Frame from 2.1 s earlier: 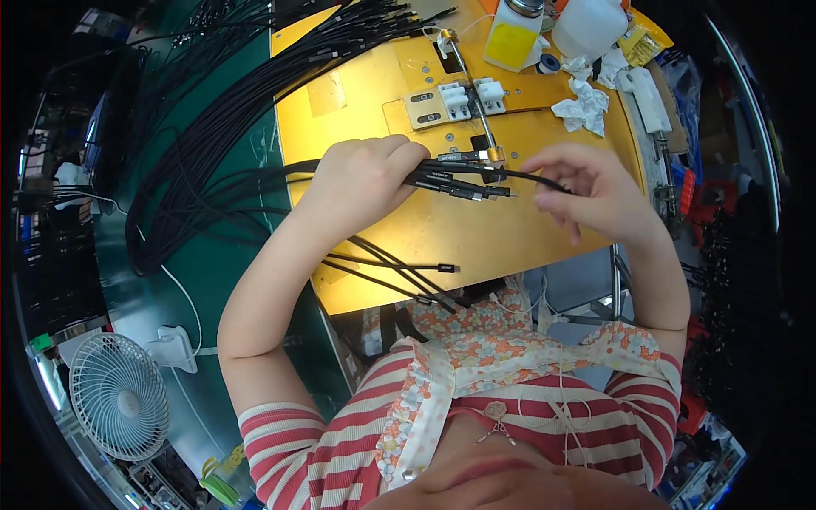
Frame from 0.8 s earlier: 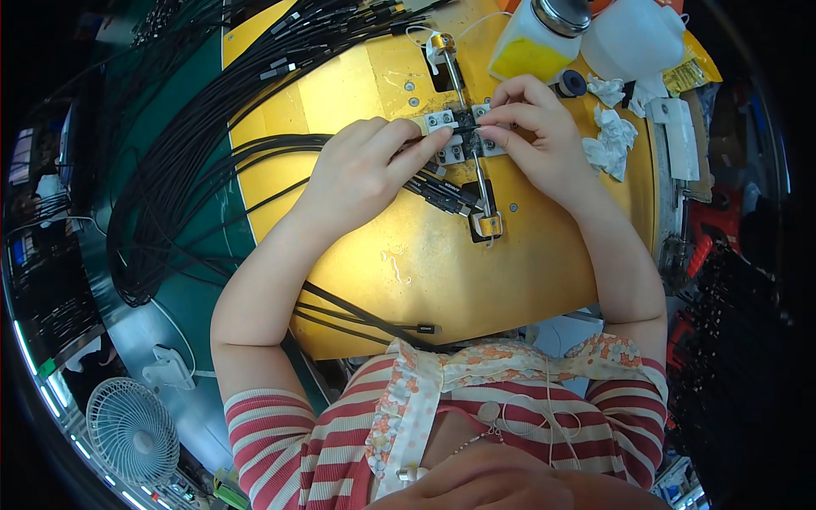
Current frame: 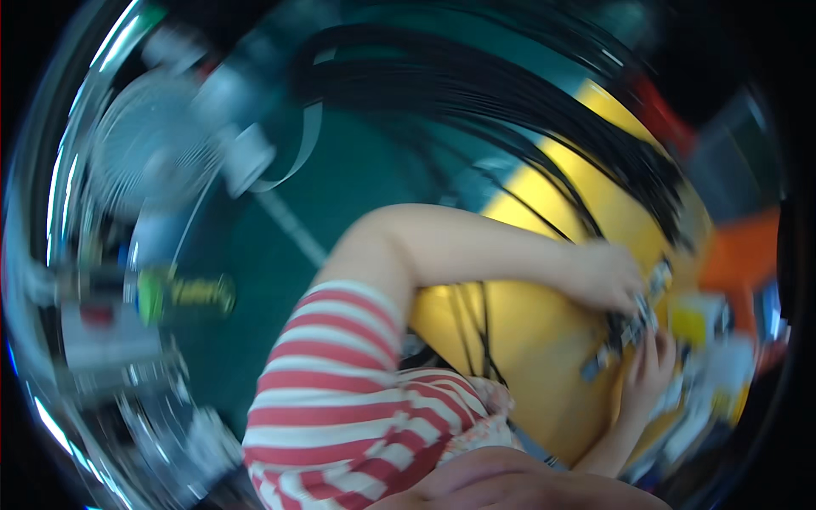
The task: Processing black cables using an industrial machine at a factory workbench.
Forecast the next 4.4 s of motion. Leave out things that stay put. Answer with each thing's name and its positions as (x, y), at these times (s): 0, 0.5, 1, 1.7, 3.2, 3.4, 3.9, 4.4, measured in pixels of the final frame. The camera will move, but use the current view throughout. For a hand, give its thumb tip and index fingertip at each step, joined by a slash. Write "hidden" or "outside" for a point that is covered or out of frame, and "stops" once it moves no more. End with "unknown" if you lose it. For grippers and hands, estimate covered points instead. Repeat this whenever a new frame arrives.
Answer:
bunch of black cables: (580, 214) (580, 210) (563, 253) (565, 233) (574, 225) (568, 228) (572, 225) (574, 228)
left hand: (618, 311)/(623, 308) (620, 310)/(623, 308) (577, 335)/(619, 354) (590, 310)/(617, 321) (588, 301)/(626, 318) (586, 302)/(626, 323) (588, 297)/(623, 312) (587, 306)/(623, 314)
right hand: (642, 344)/(648, 324) (644, 346)/(648, 329) (611, 372)/(623, 364) (634, 333)/(638, 327) (633, 354)/(642, 350) (634, 339)/(640, 334) (633, 338)/(638, 334) (616, 361)/(625, 358)

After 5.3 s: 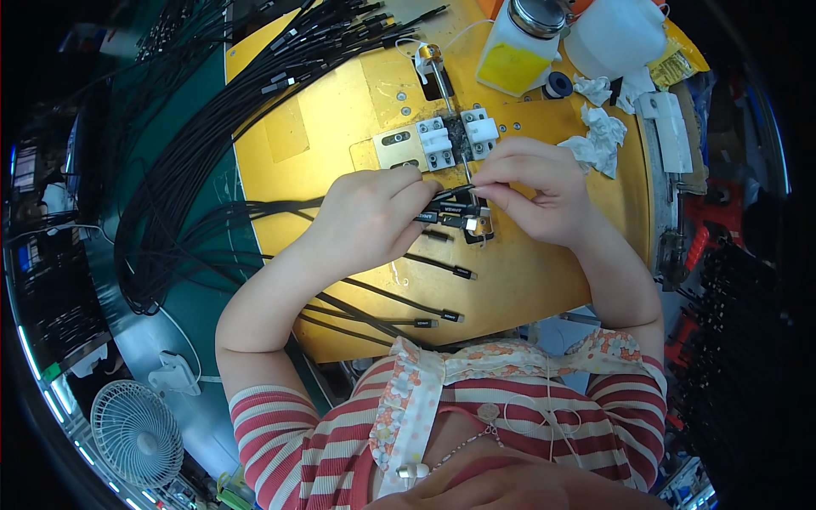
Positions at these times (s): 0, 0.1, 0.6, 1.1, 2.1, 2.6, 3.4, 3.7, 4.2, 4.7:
bunch of black cables: (296, 205) (298, 197) (297, 171) (295, 176) (280, 194) (291, 194) (291, 191) (290, 192) (271, 193) (294, 193)
left hand: (408, 218)/(436, 184) (410, 218)/(437, 190) (405, 166)/(442, 138) (404, 179)/(442, 140) (397, 207)/(426, 178) (403, 171)/(438, 139) (406, 170)/(440, 140) (410, 173)/(439, 142) (396, 183)/(416, 150) (439, 195)/(439, 178)
right hand: (484, 196)/(477, 186) (481, 197)/(476, 188) (474, 139)/(475, 132) (487, 155)/(485, 144) (484, 186)/(489, 172) (477, 138)/(477, 131) (494, 154)/(481, 137) (479, 184)/(470, 175) (482, 179)/(479, 171) (487, 177)/(481, 168)

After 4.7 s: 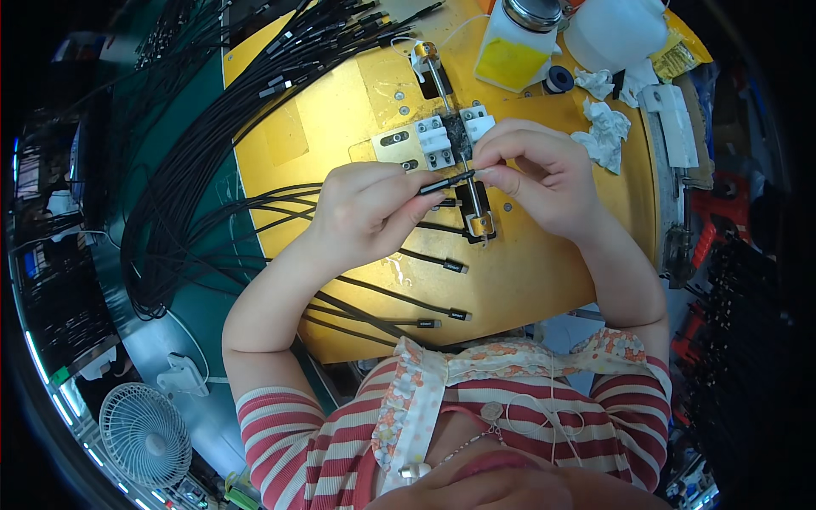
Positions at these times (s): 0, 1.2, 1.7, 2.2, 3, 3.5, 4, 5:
bunch of black cables: (291, 199) (309, 195) (291, 200) (277, 259) (327, 297) stops
large bundle of black cables: (208, 134) (208, 134) (208, 134) (208, 134) (196, 188) (199, 166) (226, 144) (226, 144)
bunch of black cables: hidden hidden hidden hidden hidden hidden (258, 85) (282, 178)
left hand: (435, 197)/(434, 180) (391, 166)/(429, 140) (390, 166)/(429, 137) (398, 274)/(385, 259) (303, 126)/(281, 109) (332, 138)/(318, 113) (265, 102)/(253, 95) (410, 175)/(424, 150)
right hand: (482, 177)/(476, 168) (469, 143)/(477, 138) (478, 159)/(466, 139) (490, 150)/(486, 135) (490, 147)/(486, 135) (493, 145)/(485, 132) (489, 148)/(484, 134) (470, 185)/(468, 167)

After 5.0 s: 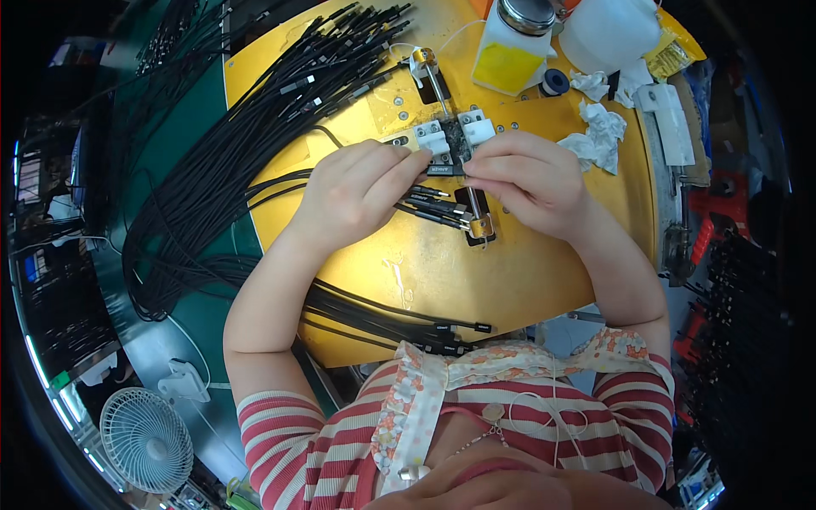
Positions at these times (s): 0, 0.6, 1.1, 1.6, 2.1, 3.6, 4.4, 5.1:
left hand: (413, 180)/(426, 155) (390, 176)/(432, 145) (413, 178)/(429, 150) (401, 182)/(429, 149) (380, 191)/(431, 151) (387, 184)/(418, 150) (386, 177)/(433, 145) (419, 190)/(425, 168)
right hand: (472, 188)/(470, 171) (469, 144)/(473, 137) (483, 155)/(473, 140) (481, 183)/(472, 167) (468, 153)/(468, 145) (469, 169)/(468, 158) (470, 143)/(474, 138) (469, 174)/(469, 165)

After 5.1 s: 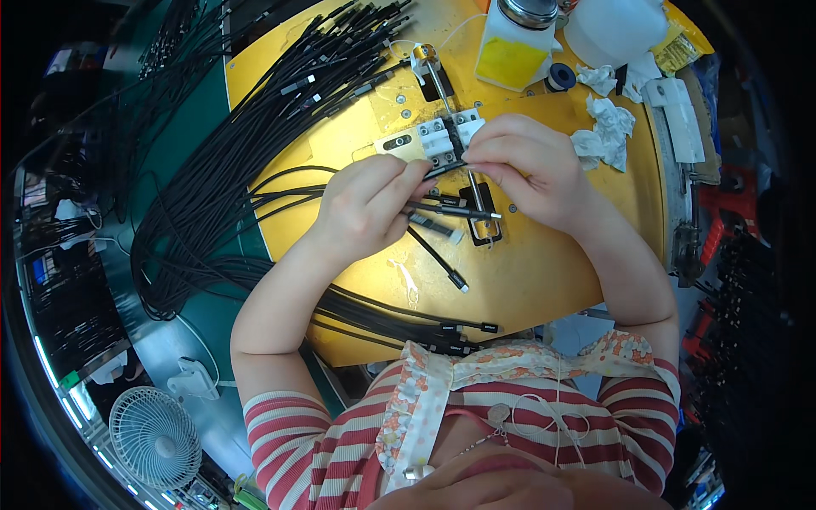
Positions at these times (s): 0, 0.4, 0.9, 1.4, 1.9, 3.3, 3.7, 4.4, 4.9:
bunch of black cables: (296, 191) (299, 192) (298, 199) (293, 204) (293, 197) (271, 196) (286, 192) (290, 190) (285, 197)
left hand: (424, 187)/(429, 165) (428, 208)/(430, 187) (434, 223)/(436, 205) (430, 220)/(452, 194) (406, 170)/(438, 139) (392, 173)/(415, 144) (394, 172)/(433, 145) (395, 174)/(433, 144) (397, 168)/(431, 139)
right hand: (473, 171)/(473, 162) (474, 200)/(474, 189) (471, 218)/(469, 209) (479, 226)/(478, 204) (473, 135)/(474, 128) (480, 164)/(483, 155) (473, 136)/(476, 129) (488, 151)/(479, 134) (482, 155)/(470, 140)

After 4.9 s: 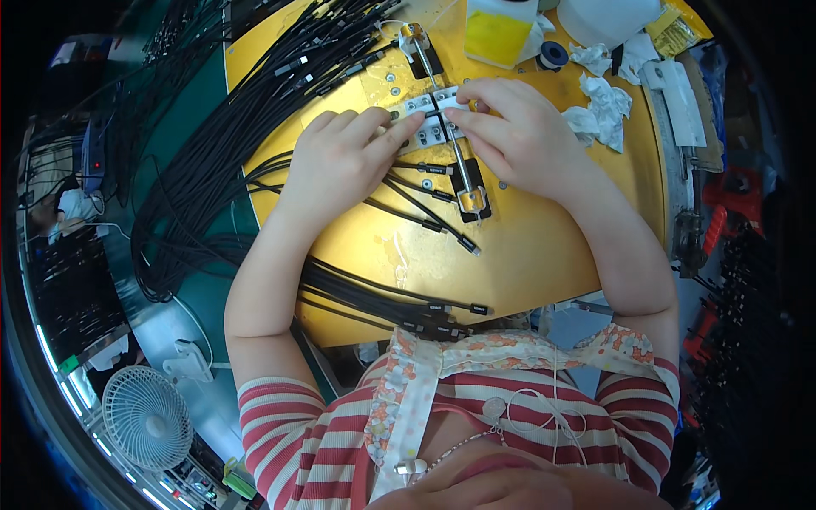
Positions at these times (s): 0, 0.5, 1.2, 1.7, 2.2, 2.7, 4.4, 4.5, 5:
bunch of black cables: (270, 171) (281, 258) (345, 271) stops
bunch of black cables: hidden hidden (203, 128) (272, 166) (287, 164) (289, 163) (282, 181) (281, 181) (285, 169)
left hand: (386, 147)/(419, 117) (387, 259)/(369, 252) (193, 134)/(187, 118) (389, 146)/(411, 110) (407, 156)/(431, 125) (397, 163)/(419, 142) (387, 190)/(416, 159) (387, 193)/(417, 161) (381, 162)/(426, 123)
right hand: (471, 133)/(457, 118) (477, 119)/(478, 114) (478, 118)/(476, 109) (472, 150)/(454, 114) (470, 134)/(464, 124) (470, 115)/(467, 111) (468, 178)/(458, 158) (467, 180)/(458, 160) (464, 119)/(465, 110)

